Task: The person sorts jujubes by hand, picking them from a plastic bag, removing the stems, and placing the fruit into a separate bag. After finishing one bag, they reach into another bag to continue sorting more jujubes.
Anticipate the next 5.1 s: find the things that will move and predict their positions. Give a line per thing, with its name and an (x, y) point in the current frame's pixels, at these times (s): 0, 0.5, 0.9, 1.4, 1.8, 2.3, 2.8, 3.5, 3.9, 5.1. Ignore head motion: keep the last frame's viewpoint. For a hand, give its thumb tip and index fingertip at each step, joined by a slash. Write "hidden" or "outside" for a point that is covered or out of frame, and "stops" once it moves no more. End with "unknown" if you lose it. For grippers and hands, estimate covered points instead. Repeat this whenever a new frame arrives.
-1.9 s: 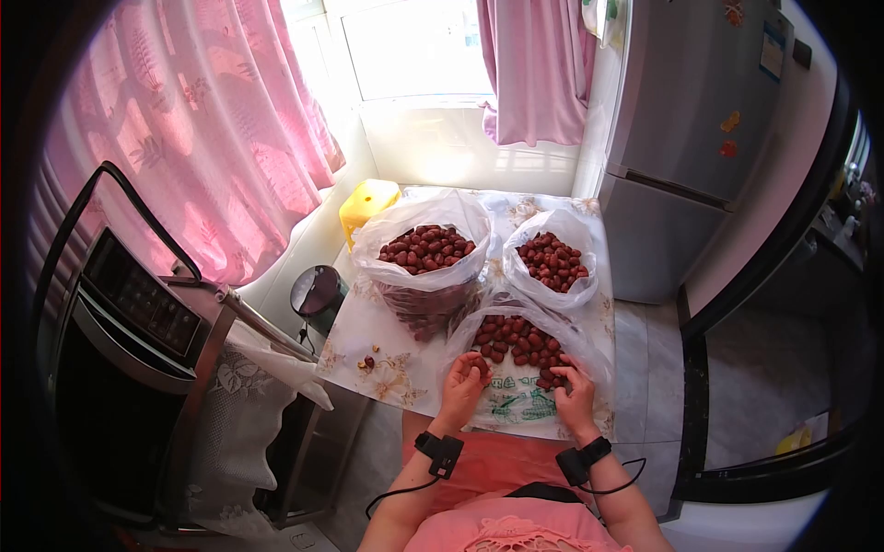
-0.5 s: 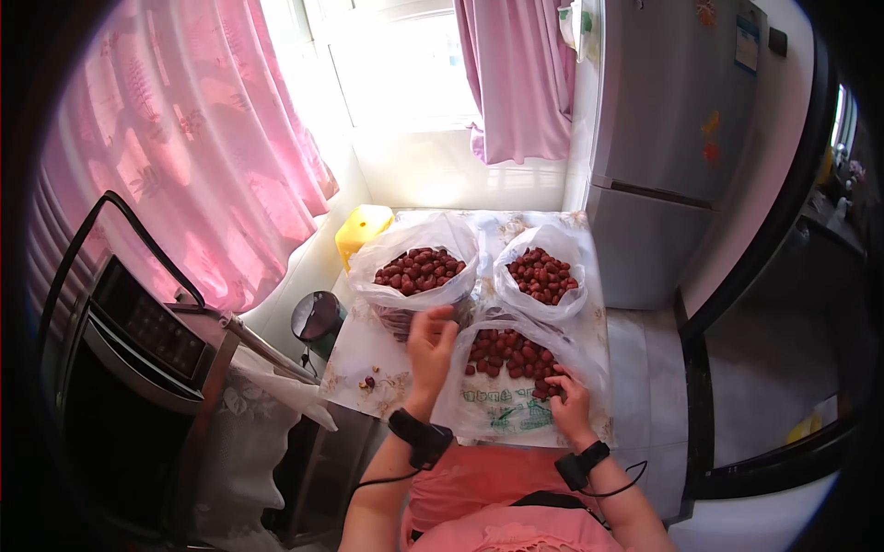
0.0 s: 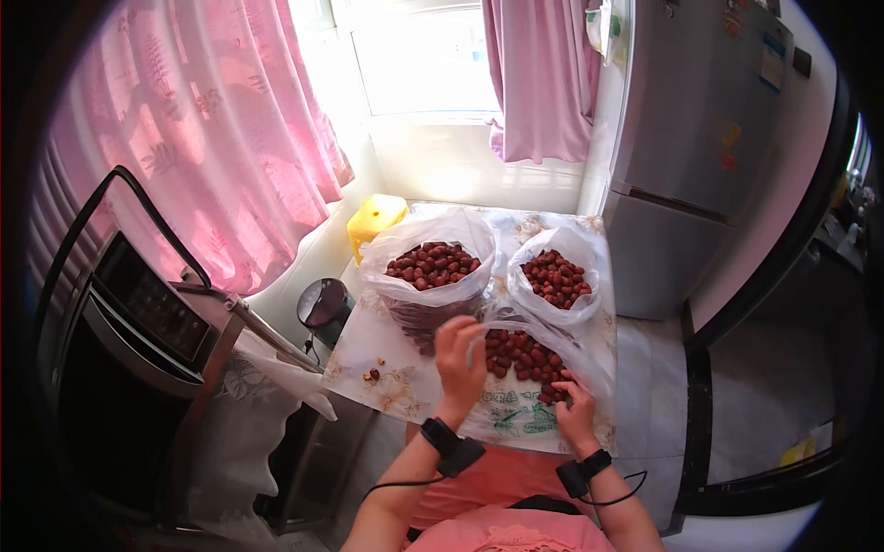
dried red jujube: hidden hidden (415, 285) (490, 363) (540, 400) (585, 326) hidden hidden hidden hidden
dried red jujube: hidden hidden hidden hidden hidden hidden hidden (419, 285) (446, 279) (437, 303)
left hand: (484, 340)/(484, 327) (447, 330)/(446, 321) (422, 293)/(418, 276) (479, 363)/(486, 349) (528, 407)/(521, 397) (434, 368)/(431, 367) (417, 364)/(411, 362) (420, 365)/(414, 367) stops
right hand: (562, 401)/(555, 386) (562, 400)/(555, 386) (563, 399)/(556, 385) (563, 399)/(558, 386) (541, 414)/(544, 397) (579, 331)/(583, 322) (454, 297)/(451, 272) (419, 291)/(417, 279) (446, 282)/(446, 274) (437, 306)/(435, 298)

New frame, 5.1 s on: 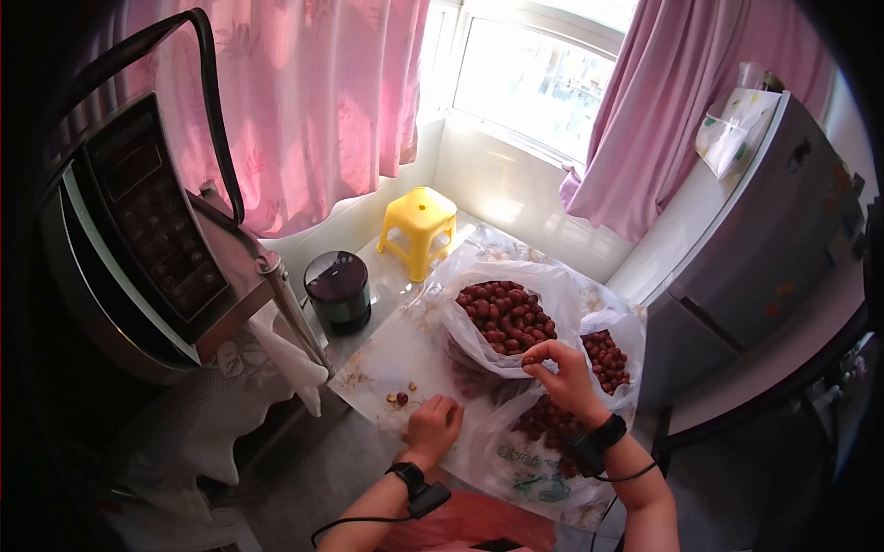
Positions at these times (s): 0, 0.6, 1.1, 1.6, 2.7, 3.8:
dried red jujube: (528, 363) (543, 357) (569, 363) (596, 381) hidden hidden
right hand: (526, 366)/(527, 356) (542, 361)/(544, 350) (570, 369)/(561, 354) (618, 372)/(589, 369) (571, 345)/(573, 331) (529, 335)/(531, 319)

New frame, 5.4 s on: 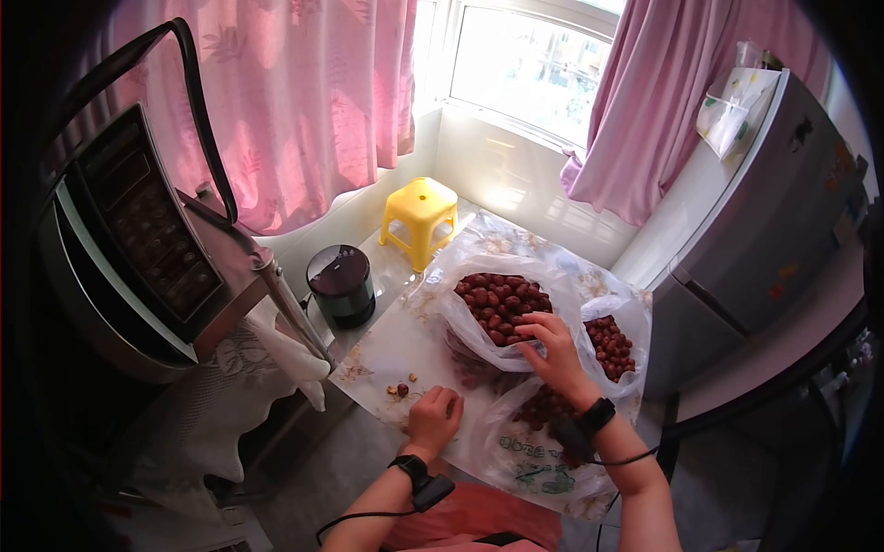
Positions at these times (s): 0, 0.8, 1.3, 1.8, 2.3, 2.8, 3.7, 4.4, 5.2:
dried red jujube: hidden hidden hidden hidden hidden hidden hidden (541, 429) (522, 446)
right hand: (521, 346)/(521, 330) (634, 455)/(635, 449) (594, 458)/(590, 449) stops

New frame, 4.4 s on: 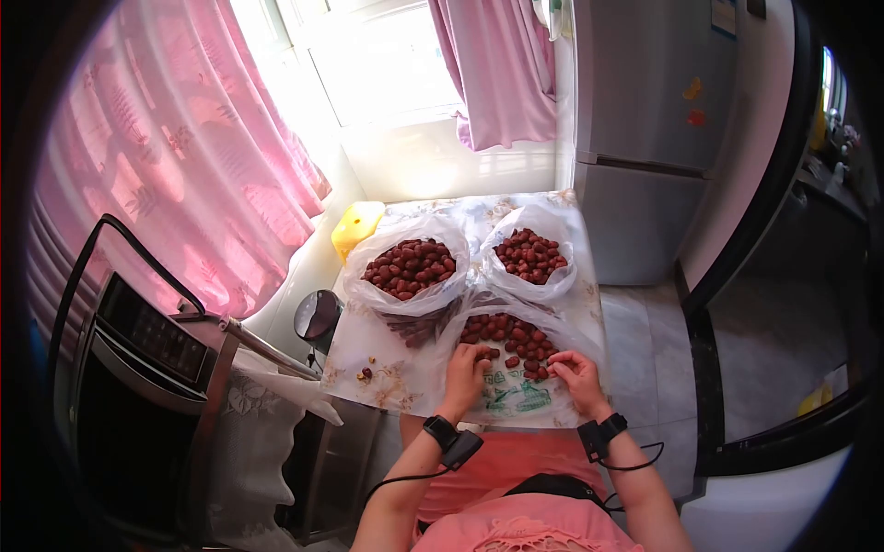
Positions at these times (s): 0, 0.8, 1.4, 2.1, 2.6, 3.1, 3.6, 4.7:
dried red jujube: (486, 356) (474, 378) (476, 378) (479, 378) hidden hidden hidden hidden
dried red jujube: hidden (491, 353) (491, 353) (491, 353) (491, 353) (493, 356) (484, 373) hidden
left hand: (485, 365)/(487, 349) (476, 378)/(477, 375) (476, 378)/(479, 376) (483, 384)/(480, 373) (417, 289)/(400, 273) (492, 364)/(494, 349) (482, 380)/(482, 367) (514, 372)/(518, 360)

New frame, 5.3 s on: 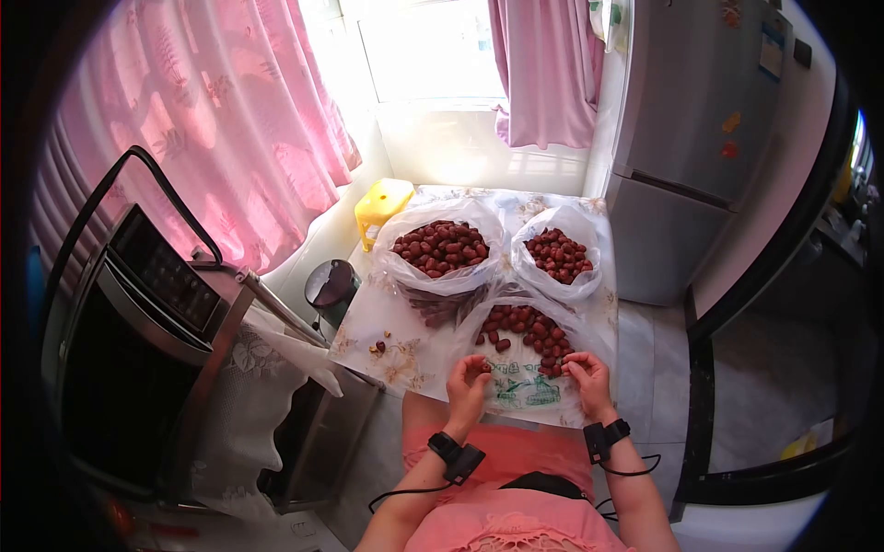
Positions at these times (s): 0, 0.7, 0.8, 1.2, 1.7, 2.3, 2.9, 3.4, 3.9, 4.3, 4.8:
dried red jujube: (483, 368) (485, 371) (485, 371) (494, 371) (522, 380) (574, 283) hidden hidden hidden hidden hidden
dried red jujube: (503, 345) (503, 345) (503, 345) (503, 345) (503, 345) (503, 345) (502, 346) (509, 355) (512, 355) (504, 362) (502, 363)
left hand: (486, 374)/(482, 359) (488, 376)/(482, 361) (489, 376)/(482, 362) (492, 373)/(491, 363) (503, 375)/(498, 361) (476, 365)/(470, 360) (444, 375)/(440, 372) (455, 336)/(461, 336) (487, 358)/(487, 349) (496, 371)/(497, 359) (497, 370)/(493, 363)
right hand: (569, 363)/(567, 358) (569, 364)/(567, 359) (570, 363)/(567, 359) (551, 372)/(549, 364) (521, 386)/(526, 373) (567, 293)/(569, 280) (505, 356)/(502, 339) (509, 365)/(509, 351) (508, 365)/(504, 353) (503, 368)/(502, 354) (502, 370)/(499, 358)

